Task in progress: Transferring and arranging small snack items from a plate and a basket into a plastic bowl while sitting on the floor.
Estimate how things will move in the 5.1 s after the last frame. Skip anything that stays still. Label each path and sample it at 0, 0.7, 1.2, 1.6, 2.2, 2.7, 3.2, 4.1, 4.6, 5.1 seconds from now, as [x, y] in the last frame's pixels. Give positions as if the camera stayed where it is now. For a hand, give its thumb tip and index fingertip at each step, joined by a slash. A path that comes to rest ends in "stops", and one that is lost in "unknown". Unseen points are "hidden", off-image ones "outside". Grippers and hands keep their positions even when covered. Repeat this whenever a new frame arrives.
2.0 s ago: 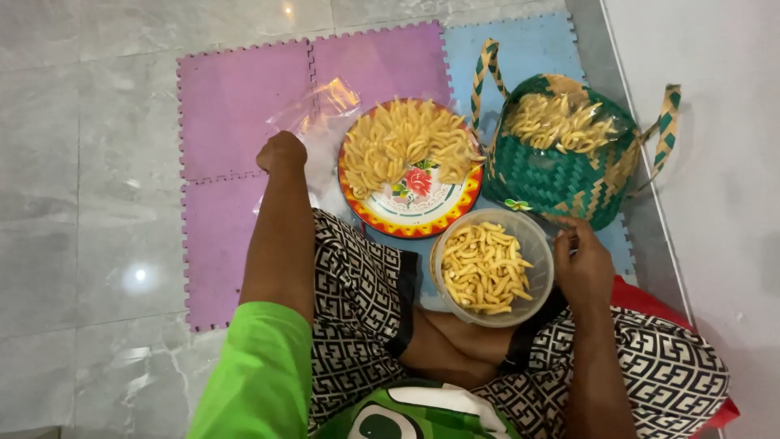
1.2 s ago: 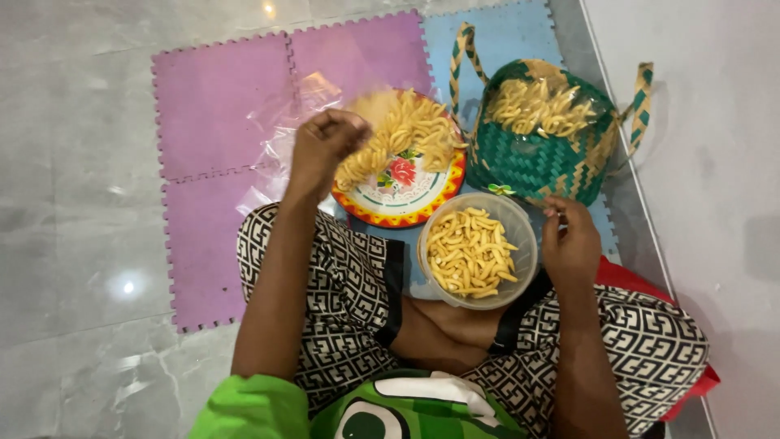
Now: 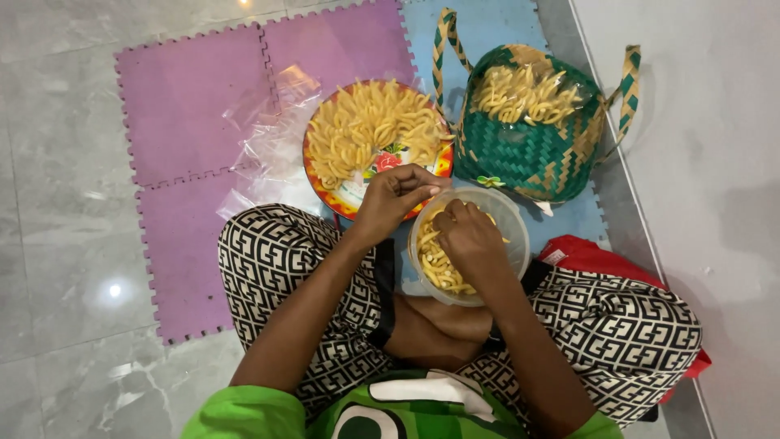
small clear plastic bag: [453, 187] [469, 191] [464, 192] [463, 196] [464, 193] [463, 191] [457, 183] [435, 172] [436, 175] [440, 177]
yellow snack stick: hidden [490, 195] [471, 193] [462, 200] [462, 200] [462, 201] [447, 186] [436, 177] [438, 183] [439, 186]
left hand: [439, 190]/[444, 181] [446, 201]/[451, 190] [448, 205]/[455, 195] [452, 209]/[461, 195] [449, 195]/[463, 190] [455, 206]/[459, 182] [438, 175]/[443, 166] [423, 169]/[427, 147] [425, 173]/[429, 143] [427, 175]/[431, 143]
right hand: [442, 235]/[441, 228] [520, 205]/[516, 196] [497, 202]/[493, 197] [483, 204]/[477, 198] [469, 209]/[463, 204] [477, 201]/[472, 192] [479, 203]/[474, 176] [458, 243]/[460, 232] [456, 255]/[452, 243] [449, 249]/[448, 240]

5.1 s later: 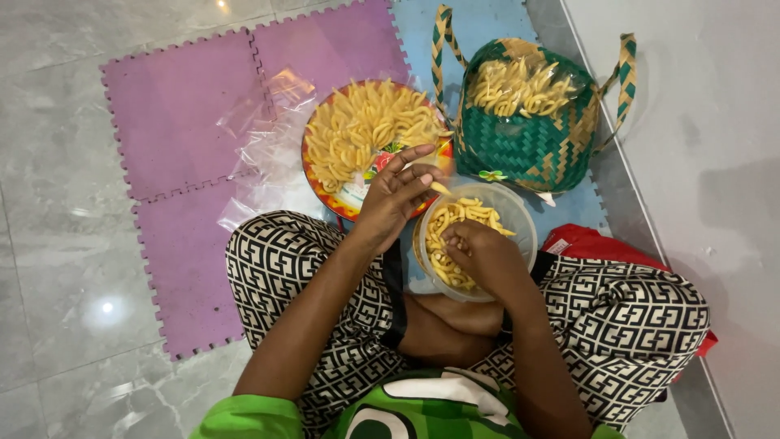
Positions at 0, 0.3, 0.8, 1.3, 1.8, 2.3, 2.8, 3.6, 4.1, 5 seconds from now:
small clear plastic bag: [441, 179] [447, 182] [448, 184] [448, 185] [450, 185] [456, 187] [461, 191] [462, 196] [440, 179] [451, 183]
yellow snack stick: [440, 188] [443, 190] [443, 193] [446, 193] [446, 193] [446, 193] [455, 198] [448, 203] [435, 187] [440, 189]
yellow snack stick: hidden hidden hidden hidden [471, 203] [478, 194] [460, 187] [451, 194] [437, 178] [437, 179]
left hand: [428, 178]/[429, 145] [431, 180]/[434, 147] [433, 183]/[435, 148] [435, 183]/[438, 149] [434, 182]/[437, 148] [434, 184]/[437, 151] [442, 189]/[447, 153] [440, 189]/[444, 153] [426, 177]/[427, 140] [424, 183]/[425, 148]
right hand: [452, 249]/[451, 240] [463, 228]/[454, 217] [485, 224]/[481, 208] [441, 225]/[460, 230] [484, 217]/[485, 209] [498, 210]/[496, 189] [477, 194]/[482, 194] [496, 212]/[463, 193] [445, 226]/[444, 215] [509, 206]/[510, 189]

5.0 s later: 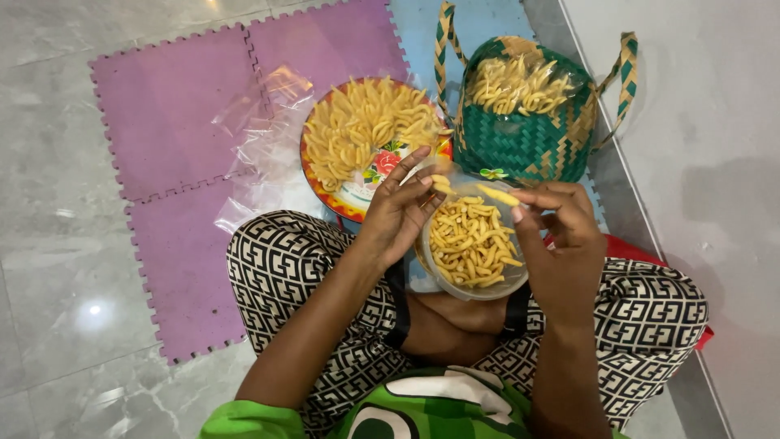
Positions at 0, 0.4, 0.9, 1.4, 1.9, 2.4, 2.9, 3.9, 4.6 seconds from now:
small clear plastic bag: [453, 183] [463, 191] [466, 193] [467, 197] [458, 189] [450, 188] [455, 190] [462, 190] [463, 191]
yellow snack stick: [442, 189] [458, 199] hidden hidden hidden hidden hidden hidden hidden
yellow snack stick: [440, 179] [461, 193] hidden hidden hidden hidden hidden hidden hidden
yellow snack stick: [497, 194] [469, 189] [464, 187] [456, 190] [449, 182] [445, 182] [449, 185] stops
curved yellow snack stick: hidden hidden hidden hidden hidden hidden [503, 218] [492, 181] [474, 177]
left hand: [427, 183]/[427, 148] [444, 191]/[444, 156] [451, 195]/[456, 166] [451, 195]/[456, 170] [438, 186]/[443, 161] [433, 181]/[439, 160] [436, 183]/[441, 161] [439, 186]/[446, 166] [444, 189]/[448, 176]
right hand: [514, 206]/[515, 189] [486, 201]/[485, 183] [485, 193]/[485, 184] [488, 201]/[463, 182] [481, 227]/[469, 219] [474, 237]/[477, 227] [516, 218]/[517, 208] [507, 190]/[510, 198] [481, 189]/[488, 196]

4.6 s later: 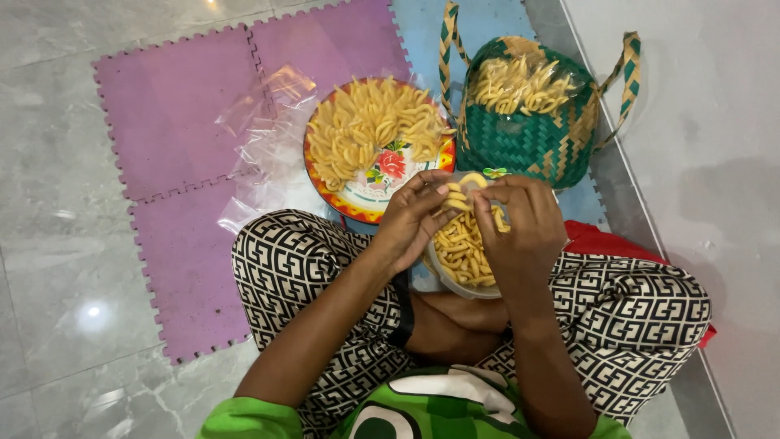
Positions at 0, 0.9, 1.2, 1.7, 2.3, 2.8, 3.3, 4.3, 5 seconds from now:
small clear plastic bag: [462, 191] [464, 192] [464, 192] [466, 194] [465, 188] [459, 191] [463, 190] [456, 203] [467, 218]
curved yellow snack stick: [473, 178] [470, 183] [467, 185] [471, 183] [460, 178] [453, 181] [454, 178] hidden hidden
left hand: [443, 190]/[447, 176] [442, 188]/[447, 176] [443, 189]/[446, 179] [449, 190]/[455, 172] [446, 192]/[452, 169] [447, 194]/[455, 169] [442, 190]/[450, 169] [457, 202]/[463, 184] [460, 209]/[465, 191]
right hand: [480, 190]/[487, 196] [485, 193]/[493, 186] [477, 191]/[481, 182] [482, 192]/[489, 186] [486, 187]/[470, 173] [478, 199]/[461, 170] [486, 203]/[472, 191] [468, 214]/[460, 185] [472, 221]/[459, 195]

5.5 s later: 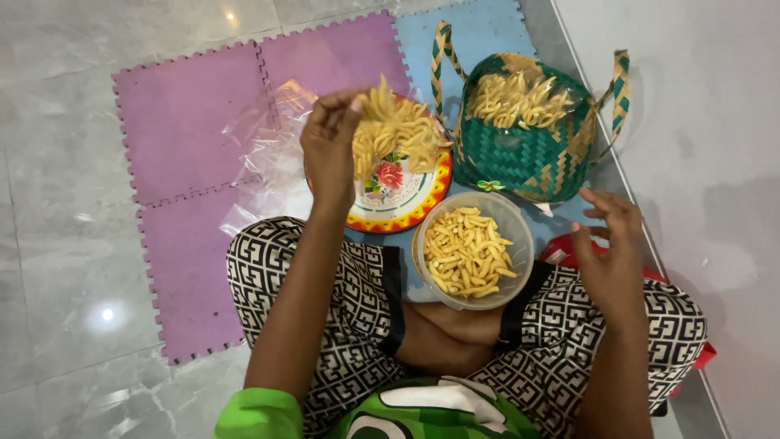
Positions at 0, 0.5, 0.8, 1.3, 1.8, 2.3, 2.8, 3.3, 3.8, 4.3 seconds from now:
small clear plastic bag: [378, 102] [373, 129] [372, 133] [378, 132] [380, 129] hidden hidden hidden hidden hidden
small clear plastic bag: hidden hidden hidden hidden hidden hidden hidden hidden [255, 138] [348, 111]
left hand: [361, 108]/[355, 97] [384, 143]/[383, 140] [386, 157]/[383, 153] [392, 158]/[388, 150] [394, 162]/[383, 133] [397, 159]/[388, 138] [317, 85]/[321, 79] [281, 180]/[255, 164] [259, 158]/[250, 159] [344, 125]/[344, 124]
right hand: [575, 230]/[586, 190] [559, 226]/[565, 196] [552, 225]/[556, 194] [547, 228]/[552, 199] [545, 227]/[549, 198] [543, 227]/[547, 198] [539, 235]/[544, 202] [540, 232]/[544, 205] [540, 231]/[542, 203] [553, 224]/[544, 202]

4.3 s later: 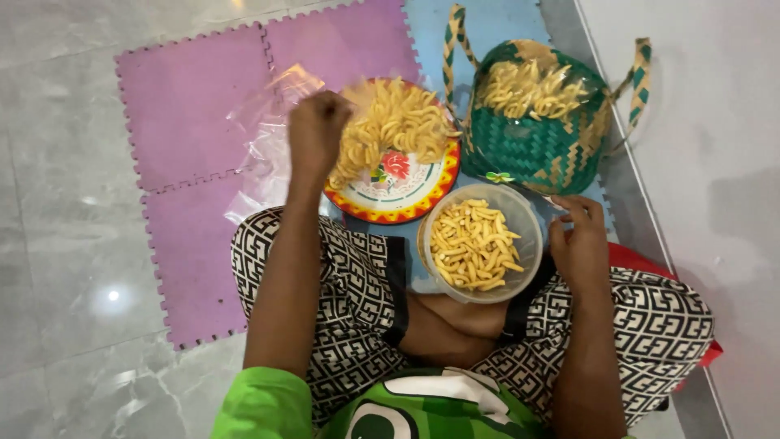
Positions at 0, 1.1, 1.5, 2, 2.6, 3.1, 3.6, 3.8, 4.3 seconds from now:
small clear plastic bag: [353, 100] [477, 188] [489, 191] [497, 198] [500, 202] [501, 211] [501, 212] [495, 212] [503, 195]
yellow snack stick: hidden [516, 216] [509, 198] [505, 192] [499, 197] [497, 211] [488, 209] [484, 206] [477, 199]
left hand: [349, 114]/[349, 113] [465, 194]/[468, 185] [469, 196]/[473, 186] [476, 206]/[486, 198] [480, 215]/[490, 199] [481, 224]/[488, 208] [480, 221]/[492, 210] [486, 220]/[492, 213] [474, 208]/[482, 200]
right hand: [560, 221]/[552, 198] [517, 226]/[523, 212] [521, 202]/[518, 191] [515, 201]/[504, 175] [535, 204]/[511, 195] [528, 216]/[511, 207] [525, 212]/[508, 205] [506, 216]/[503, 212] [535, 209]/[529, 198]

